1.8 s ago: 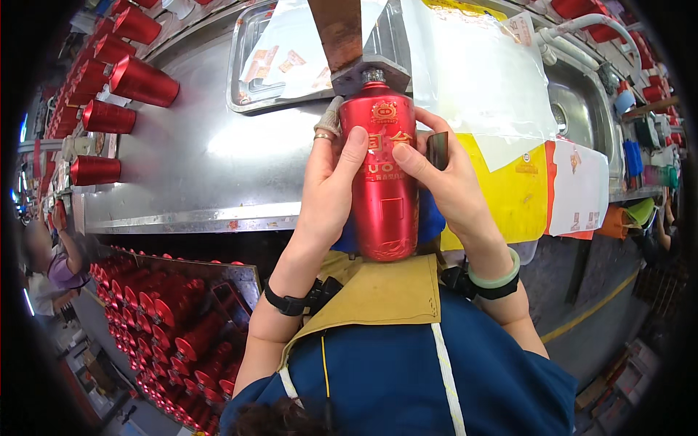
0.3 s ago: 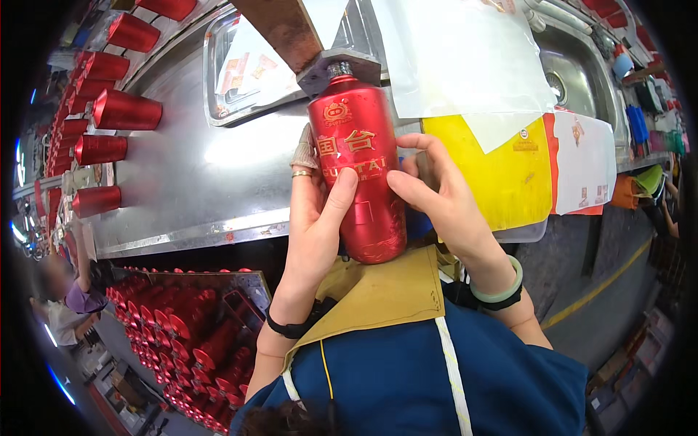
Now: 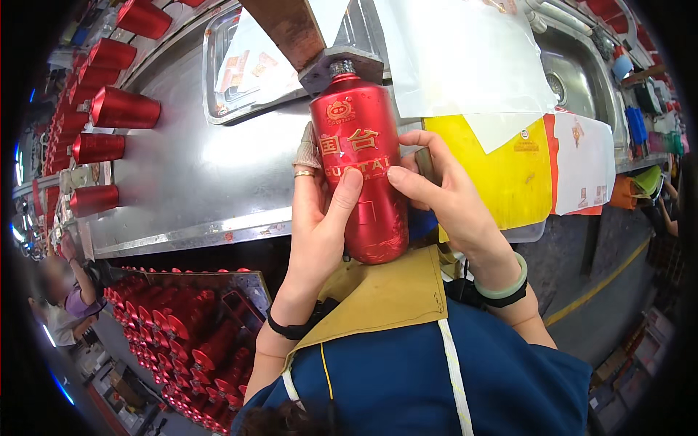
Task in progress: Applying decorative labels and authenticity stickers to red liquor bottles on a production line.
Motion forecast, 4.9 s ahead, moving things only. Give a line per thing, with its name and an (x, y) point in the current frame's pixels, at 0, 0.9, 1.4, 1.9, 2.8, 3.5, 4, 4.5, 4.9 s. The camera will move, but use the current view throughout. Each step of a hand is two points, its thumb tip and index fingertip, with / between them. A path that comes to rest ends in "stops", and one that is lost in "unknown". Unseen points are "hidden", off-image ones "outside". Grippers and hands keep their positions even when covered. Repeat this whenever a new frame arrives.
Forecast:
dark green squeegee card: (425, 167) (431, 170) (428, 170) (438, 145) (379, 96) (333, 161) (414, 35) (401, 130) (434, 125)
left hand: (353, 169)/(326, 126) (342, 167)/(326, 125) (367, 160)/(332, 122) (385, 169)/(335, 124) (405, 221)/(321, 141) (398, 224)/(317, 148) (390, 213)/(321, 135) (397, 206)/(319, 129) (395, 207)/(338, 132)
right hand: (388, 173)/(394, 145) (399, 167)/(413, 153) (392, 168)/(415, 149) (448, 126)/(442, 110) (414, 88)/(386, 61) (357, 166)/(342, 140) (418, 34)/(414, 5) (403, 112)/(412, 92) (440, 111)/(443, 94)

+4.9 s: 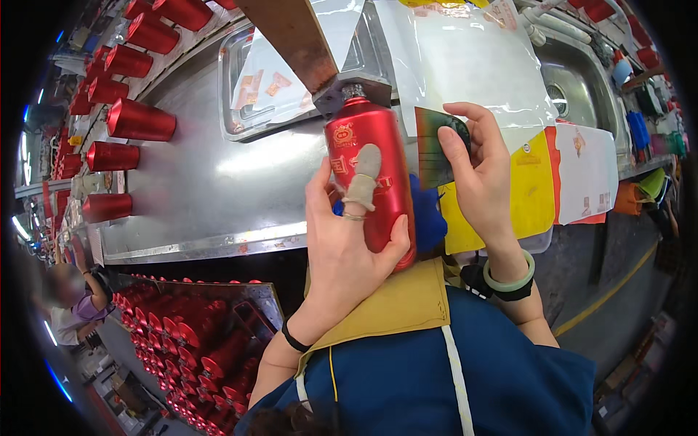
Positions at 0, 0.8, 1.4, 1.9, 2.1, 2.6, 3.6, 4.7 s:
dark green squeegee card: (438, 145) (428, 134) (452, 147) (453, 154) (449, 151) (428, 131) hidden (414, 106)
left hand: (403, 222)/(351, 153) (404, 253)/(348, 187) (427, 265)/(375, 171) (416, 219)/(359, 154) (399, 208)/(343, 159) (392, 237)/(352, 168) (383, 250)/(322, 186) (403, 261)/(339, 177)
right hand: (444, 131)/(447, 115) (424, 121)/(433, 103) (457, 133)/(460, 116) (461, 140)/(459, 120) (455, 136)/(455, 118) (442, 121)/(435, 90) (375, 223)/(356, 226) (418, 112)/(410, 94)

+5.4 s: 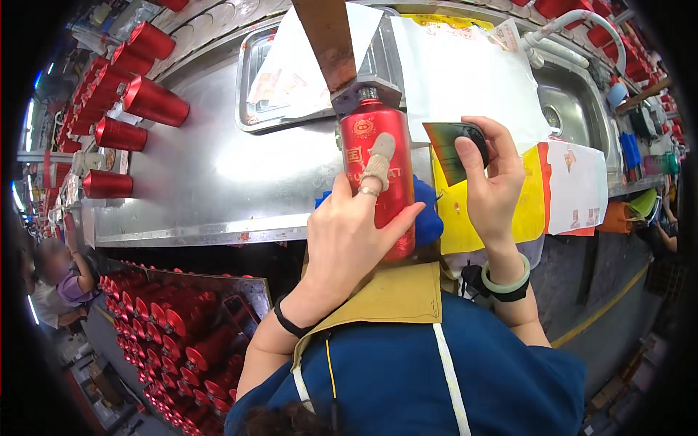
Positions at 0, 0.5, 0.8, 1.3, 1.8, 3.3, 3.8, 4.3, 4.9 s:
dark green squeegee card: (453, 149) (440, 158) (420, 177) (419, 189) (419, 192) hidden (372, 125) (383, 125) hidden
left hand: (410, 210)/(375, 174) (403, 204)/(368, 190) (404, 208)/(370, 187) (404, 209)/(362, 167) (397, 209)/(377, 179) (391, 242)/(338, 181) (390, 240)/(342, 182) (388, 233)/(351, 167) (374, 238)/(373, 187)
right hand: (458, 139)/(464, 122) (449, 144)/(447, 129) (423, 163)/(417, 145) (424, 181)/(419, 141) (422, 181)/(416, 141) (391, 223)/(367, 222) (390, 127)/(379, 119) (406, 132)/(394, 128) (571, 178)/(584, 183)

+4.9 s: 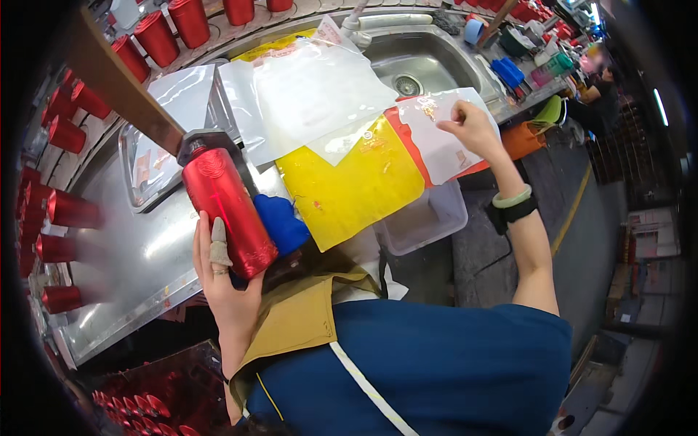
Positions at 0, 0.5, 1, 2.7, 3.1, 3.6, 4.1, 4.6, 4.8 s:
dark green squeegee card: hidden hidden hidden hidden hidden (255, 229) (274, 197) (271, 202) hidden
small gold square decal: (429, 111) (431, 111) (428, 98) hidden (324, 81) (286, 149) (251, 230) (244, 223) (243, 222)
left hand: (254, 262)/(221, 218) (248, 264)/(235, 220) (246, 267)/(234, 222) (268, 262)/(217, 221) (267, 258)/(214, 211) (251, 238)/(202, 202) unknown
right hand: (440, 126)/(457, 123) (437, 109)/(434, 102) (432, 91)/(433, 90) (408, 87)/(407, 86) (337, 75)/(322, 70) (253, 227)/(228, 219) (238, 218)/(256, 199) (242, 227)/(243, 206) (242, 222)/(234, 209)

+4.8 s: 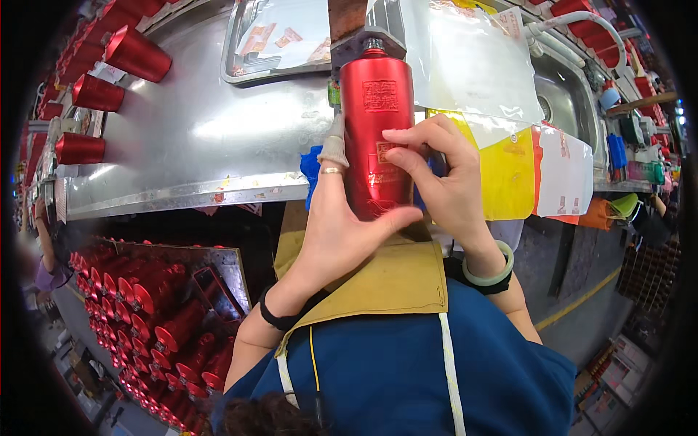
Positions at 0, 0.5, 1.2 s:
left hand: (412, 205)/(355, 128) (393, 206)/(360, 138) (389, 207)/(354, 138)
right hand: (391, 156)/(391, 138) (411, 172)/(412, 151) (392, 159)/(396, 146)

